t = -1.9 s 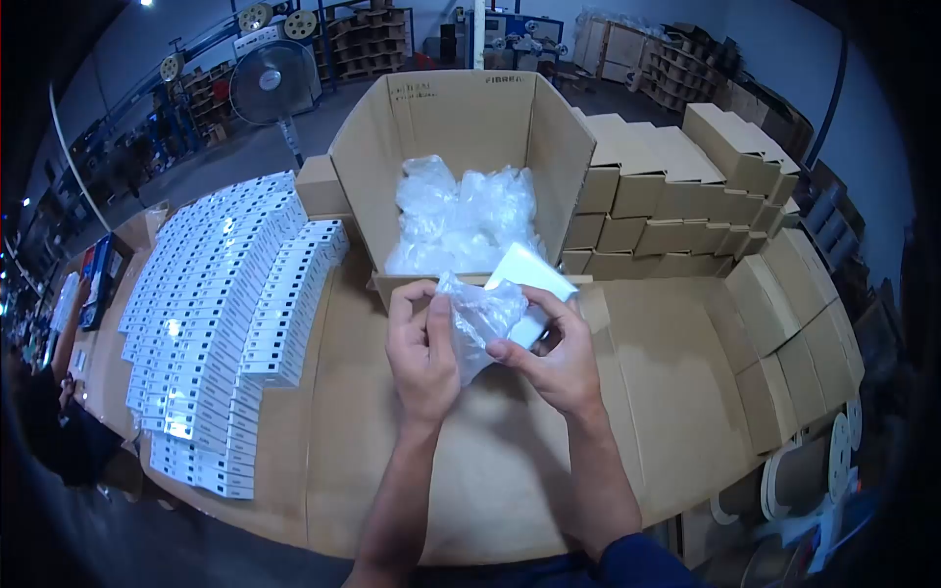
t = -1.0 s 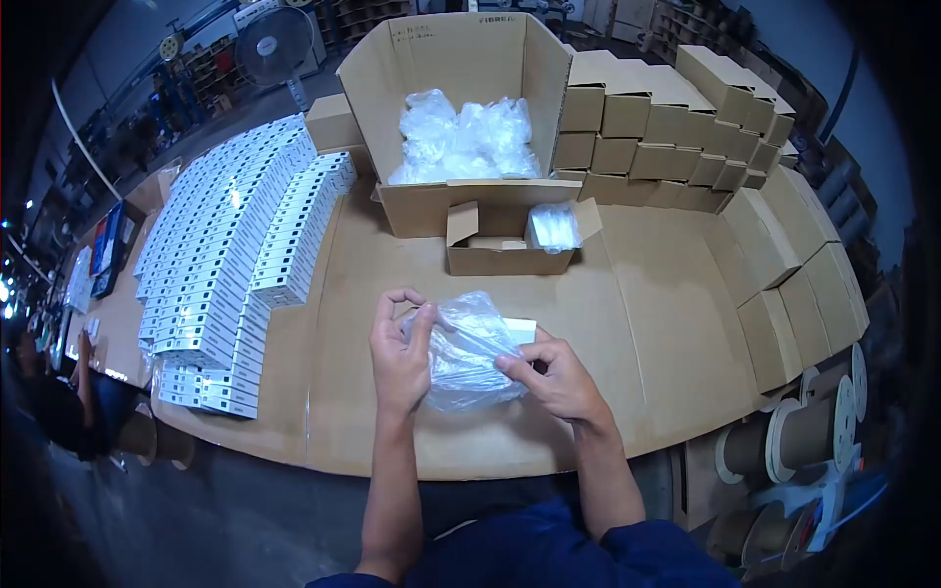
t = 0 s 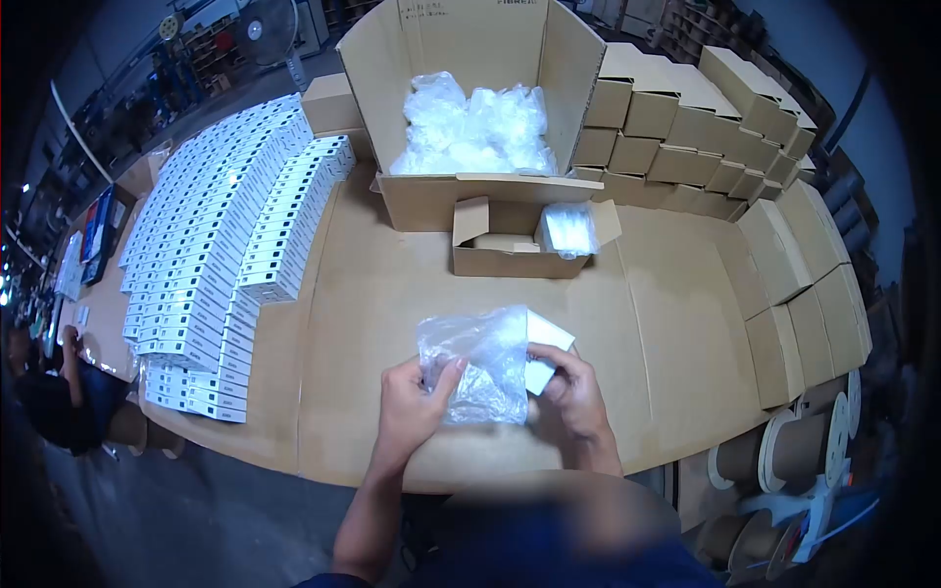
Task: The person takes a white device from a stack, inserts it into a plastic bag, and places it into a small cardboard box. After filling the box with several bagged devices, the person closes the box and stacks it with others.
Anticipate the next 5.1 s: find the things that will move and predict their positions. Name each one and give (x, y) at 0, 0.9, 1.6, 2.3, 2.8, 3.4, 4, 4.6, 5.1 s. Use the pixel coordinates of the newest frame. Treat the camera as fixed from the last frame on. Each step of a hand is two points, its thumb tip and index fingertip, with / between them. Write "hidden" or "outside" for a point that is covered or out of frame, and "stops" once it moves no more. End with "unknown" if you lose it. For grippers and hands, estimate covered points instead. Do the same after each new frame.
white square device: (535, 350) (528, 356) (541, 356) (532, 372) (542, 362) (502, 340) (506, 356) (467, 359) (476, 376)
clear plastic bag: (475, 365) (489, 409) (494, 410) (473, 400) (473, 377) (478, 403) (482, 397) (467, 393) (476, 371)
left hand: (457, 364)/(453, 372) (472, 377)/(470, 361) (475, 396)/(463, 390) (461, 346)/(461, 358) (489, 405)/(460, 361) (489, 415)/(466, 374) (486, 417)/(469, 380) (433, 373)/(451, 355) (427, 373)/(450, 357)
right hand: (542, 370)/(522, 353) (519, 379)/(519, 383) (525, 381)/(527, 380) (514, 408)/(520, 402) (533, 395)/(527, 389) (526, 352)/(560, 337) (520, 357)/(534, 331) (520, 351)/(511, 340) (515, 360)/(508, 358)

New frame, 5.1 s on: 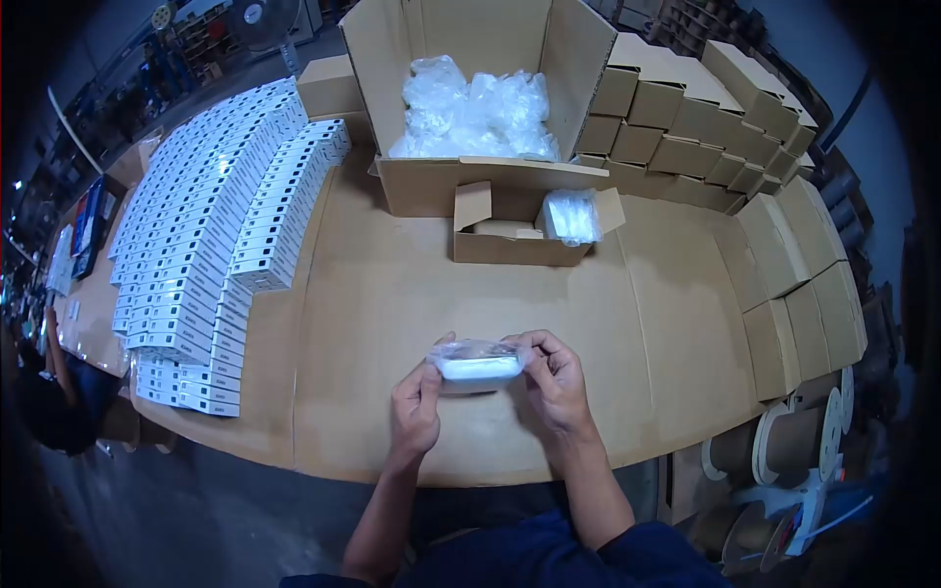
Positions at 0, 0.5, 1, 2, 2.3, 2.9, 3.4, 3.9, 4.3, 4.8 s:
white square device: (481, 366) (487, 365) (469, 362) (479, 358) (524, 281) (549, 198) (543, 205) stops
clear plastic bag: (481, 360) (483, 363) (465, 359) (472, 358) (515, 278) (552, 194) (546, 198) (546, 208) stops
left hand: (429, 363)/(452, 346) (439, 364)/(453, 338) (429, 350)/(454, 352) (468, 371)/(475, 351) (462, 329)/(445, 265) (455, 286)/(466, 234) (447, 280)/(465, 232) (364, 308)/(348, 249) (271, 305)/(243, 266) (258, 312)/(251, 290)
right hand: (521, 349)/(513, 347) (486, 382)/(496, 344) (541, 344)/(528, 335) (515, 372)/(512, 353) (550, 310)/(554, 299) (560, 228)/(568, 218) (545, 222)/(550, 223) (497, 230)/(495, 182) (310, 263)/(281, 228) (303, 264)/(270, 220)

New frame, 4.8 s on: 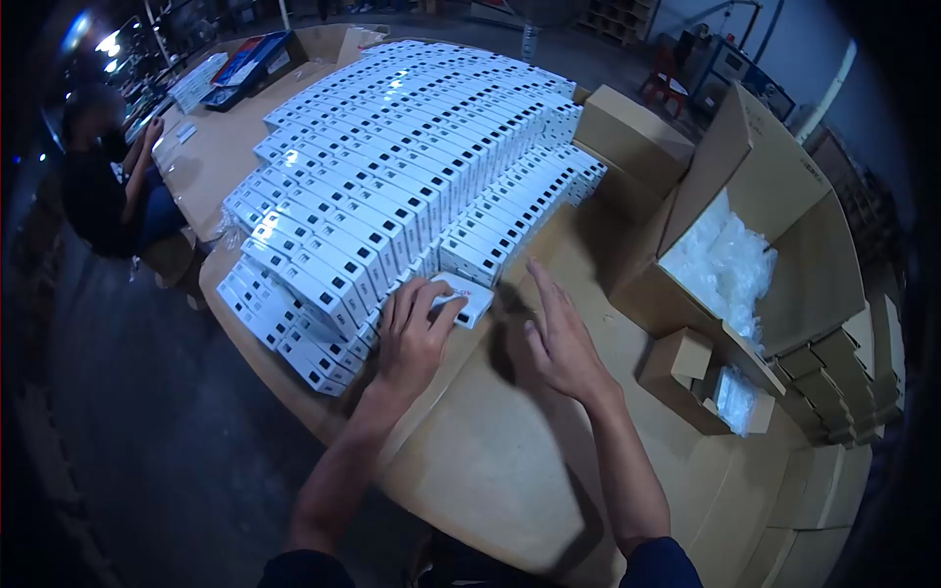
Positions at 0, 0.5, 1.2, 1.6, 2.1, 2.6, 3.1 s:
white square device: (459, 298) (692, 337) (802, 295) (755, 253) (813, 258) (749, 440) (710, 482)
clear plastic bag: hidden hidden hidden (747, 257) (784, 263) (716, 428) (665, 534)
left hand: (444, 323)/(457, 302) (659, 359)/(688, 344) (755, 301)/(749, 296) (767, 225)/(761, 223) (809, 208)/(803, 202) (767, 429)/(778, 411) (679, 521)/(693, 504)
right hand: (538, 319)/(538, 255) (708, 346)/(692, 335) (803, 305)/(801, 285) (752, 267)/(758, 254) (796, 281)/(804, 256) (724, 464)/(725, 457) (697, 508)/(696, 500)

